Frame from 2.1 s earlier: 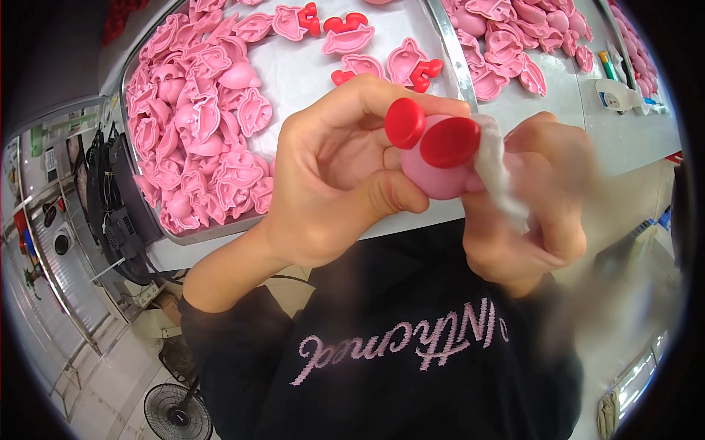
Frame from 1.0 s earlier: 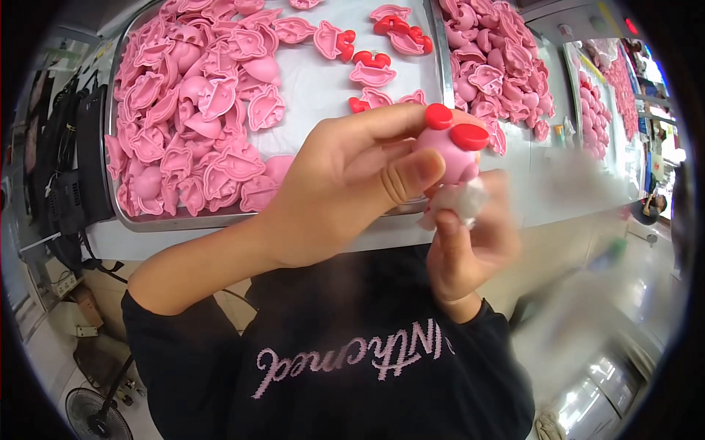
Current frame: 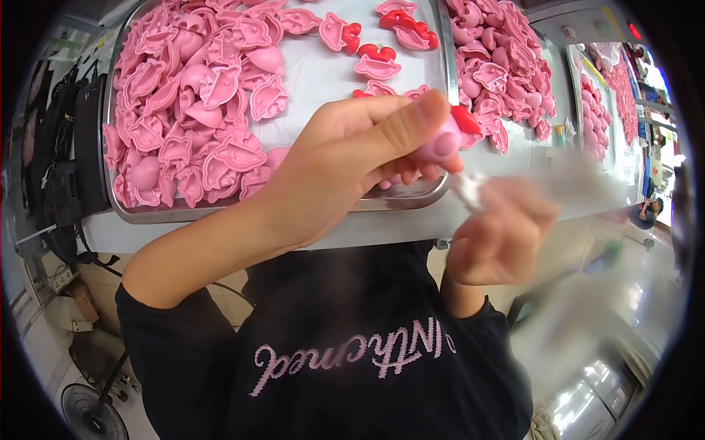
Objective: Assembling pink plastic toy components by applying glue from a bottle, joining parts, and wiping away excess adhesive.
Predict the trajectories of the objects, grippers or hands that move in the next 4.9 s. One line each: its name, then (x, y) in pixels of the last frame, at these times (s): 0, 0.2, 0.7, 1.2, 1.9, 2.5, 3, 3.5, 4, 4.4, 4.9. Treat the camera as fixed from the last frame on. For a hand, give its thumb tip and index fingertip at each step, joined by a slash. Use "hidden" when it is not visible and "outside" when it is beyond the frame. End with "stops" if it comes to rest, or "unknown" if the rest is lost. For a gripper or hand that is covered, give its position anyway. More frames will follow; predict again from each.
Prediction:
assembled round pink toy with red feet: (446, 134) (459, 173) (472, 177) (469, 189) (475, 210) (480, 216) (479, 170) (442, 158) (460, 159) (443, 163) (455, 163)
white wiping tissue: (468, 189) (478, 199) (442, 205) (437, 216) (444, 232) (449, 242) (461, 191) (470, 129) (517, 161) (488, 147) (464, 221)
left hand: (425, 88)/(448, 142) (454, 116)/(457, 176) (459, 121)/(468, 175) (472, 154)/(462, 188) (488, 174)/(458, 196) (481, 180)/(454, 197) (465, 239)/(475, 129) (426, 189)/(452, 118) (428, 186)/(459, 119) (410, 172)/(441, 122) (406, 172)/(442, 135)
right hand: (464, 198)/(484, 182) (484, 193)/(516, 133) (455, 203)/(465, 113) (447, 208)/(442, 151) (430, 191)/(452, 156) (426, 189)/(455, 158) (461, 194)/(497, 168) (474, 181)/(495, 170) (476, 189)/(500, 187) (440, 177)/(486, 135) (404, 193)/(452, 186)

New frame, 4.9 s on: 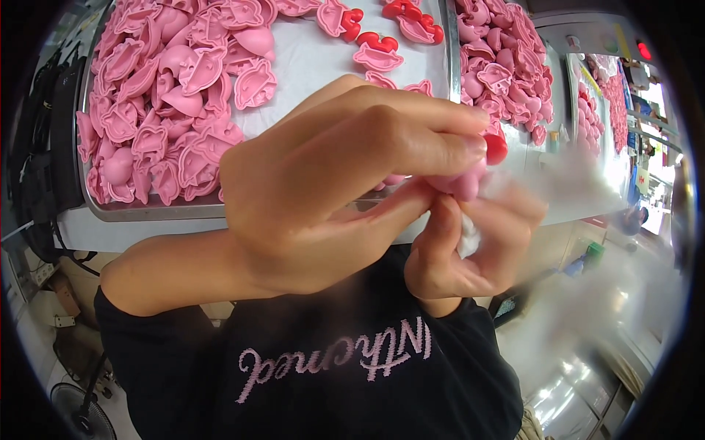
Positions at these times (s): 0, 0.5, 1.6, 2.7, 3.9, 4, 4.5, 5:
assembled round pink toy with red feet: (467, 174) (465, 185) (454, 239) (447, 108) (438, 121) (433, 118) (440, 126) (437, 127)
white wiping tissue: (467, 233) (508, 173) hidden (502, 105) hidden hidden (471, 172) (464, 174)
left hand: (409, 177)/(460, 143) (431, 191)/(466, 155) (485, 247)/(462, 129) (442, 139)/(455, 86) (442, 139)/(436, 113) (435, 139)/(431, 117) (441, 153)/(440, 115) (436, 154)/(435, 120)
right hand: (403, 198)/(459, 196) (438, 196)/(504, 178) (423, 263)/(435, 177) (454, 151)/(508, 112) (440, 151)/(474, 149) (437, 150)/(473, 151) (435, 156)/(470, 156) (432, 157)/(463, 159)

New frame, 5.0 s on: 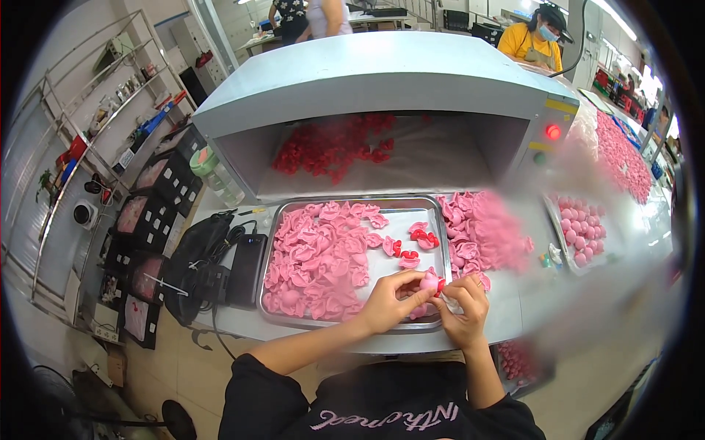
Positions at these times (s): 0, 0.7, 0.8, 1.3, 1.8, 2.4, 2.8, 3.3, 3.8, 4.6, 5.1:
assembled round pink toy with red feet: (432, 284) (431, 281) (428, 279) (432, 281) (433, 284) (430, 295) (431, 285) (428, 282) (430, 291) (402, 293) (399, 309)
white wiping tissue: (451, 301) (446, 291) (446, 290) hidden hidden (447, 299) (451, 292) (446, 284) (440, 285) (505, 291) hidden
left hand: (431, 294)/(434, 282) (430, 297)/(433, 280) (428, 293)/(430, 275) (428, 297)/(432, 268) (427, 299)/(431, 272) (426, 295)/(434, 300) (428, 300)/(434, 277) (425, 295)/(429, 273) (429, 303)/(431, 283) (404, 296)/(403, 279) (414, 288)/(414, 268)
right hand: (434, 298)/(446, 294) (444, 288)/(445, 270) (438, 289)/(440, 271) (438, 293)/(442, 278) (448, 290)/(445, 277) (438, 309)/(433, 277) (445, 292)/(449, 273) (444, 289)/(446, 268) (446, 298)/(448, 276) (515, 298)/(518, 286) (556, 298)/(568, 284)

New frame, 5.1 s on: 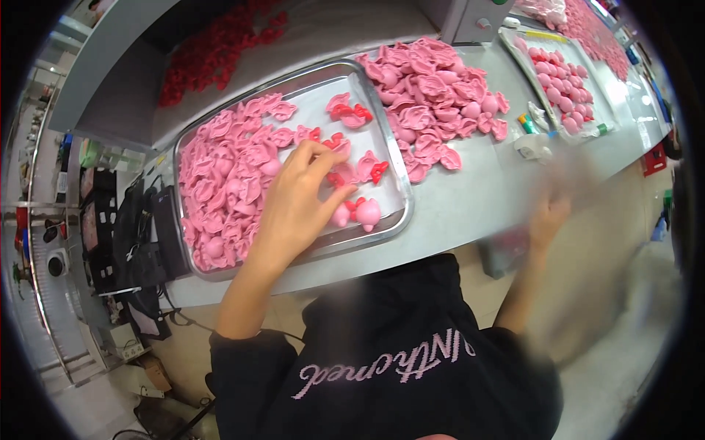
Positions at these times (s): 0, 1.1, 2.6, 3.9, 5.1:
glue bottle with blue nozzle: (532, 147) (503, 72) (426, 65) (401, 107) (382, 125)
pink half shell with red feet: (343, 175) (332, 168) (368, 159) (370, 182) (380, 194)
left hand: (349, 189)/(340, 162) (340, 174)/(345, 149) (375, 186)/(371, 151) (374, 215)/(366, 166) (383, 243)/(372, 177)
right hand: (546, 173)/(558, 156) (517, 73)/(500, 52) (449, 64)/(419, 57) (434, 73)/(394, 90) (418, 97)/(392, 100)

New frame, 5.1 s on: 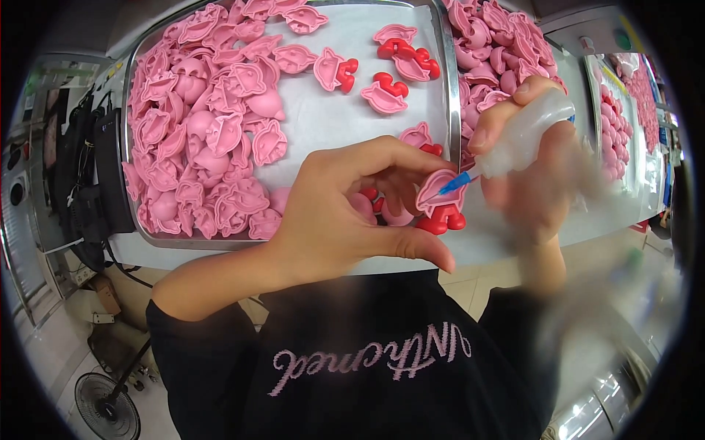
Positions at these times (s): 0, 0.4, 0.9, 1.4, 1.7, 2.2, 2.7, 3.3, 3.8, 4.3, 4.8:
glue bottle with blue nozzle: (523, 134) (529, 141) (535, 143) (535, 139) (535, 138) (541, 148) (545, 155) (542, 148) (542, 148) stops
left hand: (427, 273)/(432, 166) (444, 265)/(440, 178) (430, 272)/(431, 168) (429, 271)/(430, 167) (429, 273)/(430, 168) (430, 263)/(431, 166) (431, 257)/(431, 169) stops
right hand: (577, 127)/(517, 87) (578, 169)/(525, 81) (584, 155)/(525, 85) (600, 150)/(534, 94) (601, 156)/(533, 93) (602, 176)/(538, 102) (598, 191)/(544, 109) (596, 172)/(537, 100) (599, 180)/(538, 103) (598, 181)/(539, 104) (597, 166)/(538, 94)

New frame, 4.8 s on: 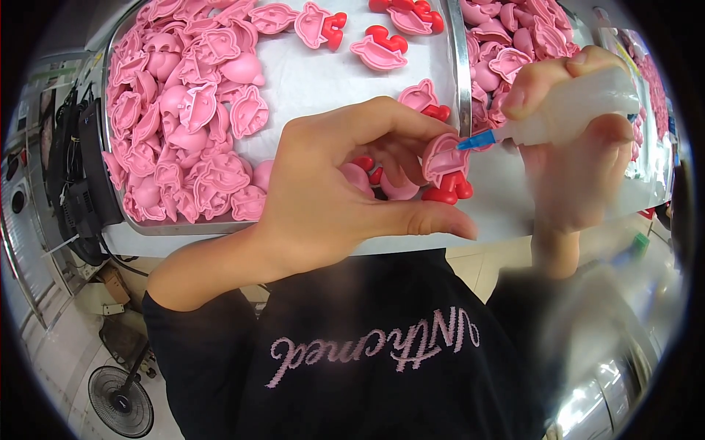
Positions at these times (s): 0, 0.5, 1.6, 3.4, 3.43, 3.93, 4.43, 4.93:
glue bottle with blue nozzle: (574, 108) (579, 103) (593, 102) (600, 103) (599, 102) (597, 103) (598, 112) (601, 119)
pink half shell with red feet: (446, 166) (448, 169) (439, 159) (435, 150) (434, 150) (433, 148) (432, 148) (428, 144)
left hand: (436, 236)/(435, 134) (435, 240)/(436, 133) (443, 221)/(448, 127) (440, 215)/(440, 109) (441, 215)/(441, 109) (440, 211)/(440, 107) (438, 211)/(437, 110) (435, 225)/(420, 107)
right hand: (637, 143)/(562, 52) (636, 135)/(563, 48) (653, 136)/(577, 49) (655, 131)/(588, 49) (655, 132)/(588, 49) (653, 135)/(582, 50) (653, 148)/(591, 55) (653, 161)/(587, 60)

